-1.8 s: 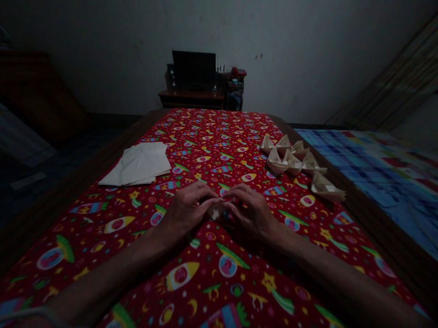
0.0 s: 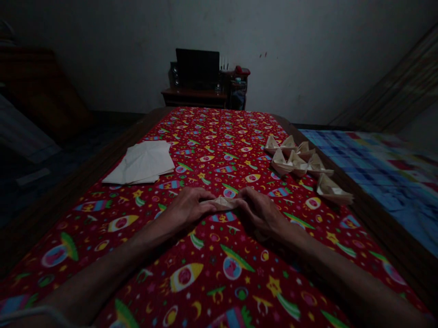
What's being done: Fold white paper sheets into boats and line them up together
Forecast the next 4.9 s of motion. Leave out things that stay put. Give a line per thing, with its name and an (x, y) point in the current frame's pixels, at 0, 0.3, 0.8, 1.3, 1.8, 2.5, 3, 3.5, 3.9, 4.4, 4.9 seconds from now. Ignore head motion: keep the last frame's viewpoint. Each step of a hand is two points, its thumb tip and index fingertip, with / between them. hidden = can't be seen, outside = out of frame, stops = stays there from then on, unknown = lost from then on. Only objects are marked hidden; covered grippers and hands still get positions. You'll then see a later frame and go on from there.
white paper boat: (223, 204) (223, 208) (224, 212) (222, 209) (224, 203) (225, 209) (226, 201) (223, 214) (227, 217) (231, 217) (227, 199)
left hand: (216, 205)/(215, 204) (217, 208)/(219, 211) (219, 214)/(219, 217) (211, 208)/(207, 212) (209, 201)/(209, 207) (216, 205)/(217, 211) (225, 201)/(218, 196) (219, 207)/(223, 199) (220, 211)/(226, 199) (225, 204)/(228, 190) (229, 202)/(229, 200)
right hand: (239, 204)/(238, 202) (232, 212)/(232, 209) (230, 220)/(232, 221) (240, 214)/(244, 218) (244, 210)/(241, 212) (240, 212)/(238, 218) (240, 210)/(241, 212) (232, 212)/(237, 220) (239, 214)/(241, 214) (238, 212)/(241, 213) (234, 214)/(232, 213)

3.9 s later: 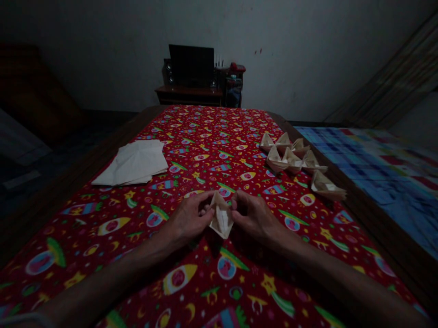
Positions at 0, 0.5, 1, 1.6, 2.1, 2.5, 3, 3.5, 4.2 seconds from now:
white paper boat: (221, 216) (226, 216) (221, 198) (225, 198) (326, 170) (327, 178) (330, 176) (329, 168) (247, 207)
left hand: (214, 210)/(221, 198) (218, 203)/(222, 189) (223, 201)/(223, 199) (221, 203)/(223, 197) (220, 205)/(223, 201) (221, 206)/(223, 203) (223, 207)/(224, 204) (222, 207)/(224, 204) (232, 219)/(242, 212)
right hand: (233, 213)/(235, 213) (232, 210)/(235, 211) (228, 214)/(226, 212) (238, 203)/(233, 204) (335, 172)/(334, 177) (334, 180)/(334, 180) (338, 175)/(339, 182) (336, 168)/(334, 174) (250, 203)/(250, 212)

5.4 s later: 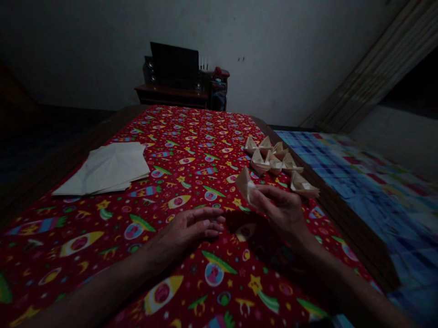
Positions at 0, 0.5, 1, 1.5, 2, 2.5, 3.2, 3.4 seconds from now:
white paper boat: (249, 190) (303, 179) (301, 178) (304, 178) (305, 175) (309, 174) (312, 177) (312, 177)
left hand: (215, 221)/(222, 214) (215, 225)/(221, 220) stops
right hand: (255, 195)/(251, 196) (311, 179)/(313, 186) (308, 181)/(312, 186) (312, 183)/(316, 191) (312, 178)/(313, 184) (315, 177)/(314, 182) stops

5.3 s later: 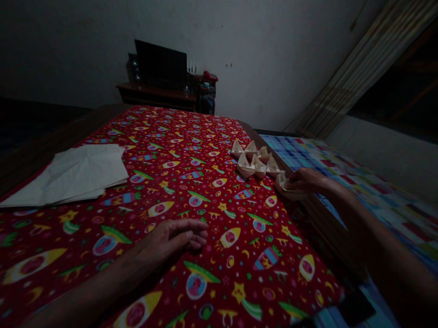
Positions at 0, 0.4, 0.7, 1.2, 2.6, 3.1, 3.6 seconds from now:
left hand: (200, 232)/(206, 230) (200, 232)/(206, 230) (200, 233)/(207, 231) (276, 204)/(283, 194) (223, 214)/(238, 216) (182, 214)/(193, 218) (181, 216)/(195, 218)
right hand: (287, 185)/(294, 189) (286, 184)/(294, 187) (286, 182)/(289, 185) (283, 184)/(287, 182) unknown

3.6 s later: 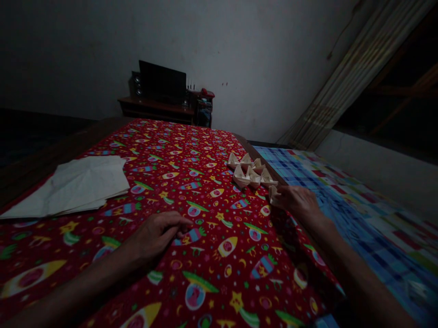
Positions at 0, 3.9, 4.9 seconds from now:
right hand: (280, 197)/(279, 197) (197, 251)/(202, 251) (199, 244)/(200, 244)

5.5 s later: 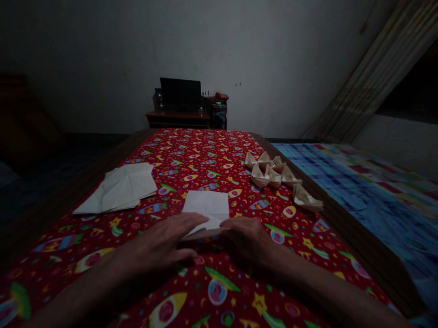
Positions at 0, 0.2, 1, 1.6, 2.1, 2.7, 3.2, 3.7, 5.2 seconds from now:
left hand: (195, 249)/(205, 225) (188, 238)/(198, 235) (191, 217)/(180, 233) (190, 212)/(188, 203) (210, 235)/(222, 218) (212, 237)/(222, 224) (191, 243)/(205, 227) (190, 230)/(200, 221) (195, 235)/(212, 218)
right hand: (227, 235)/(224, 238) (234, 228)/(234, 232) (229, 214)/(233, 224) (228, 210)/(233, 217) (228, 209)/(233, 217) (228, 211)/(223, 196) (234, 255)/(226, 224) (213, 234)/(210, 233) (219, 210)/(211, 201)

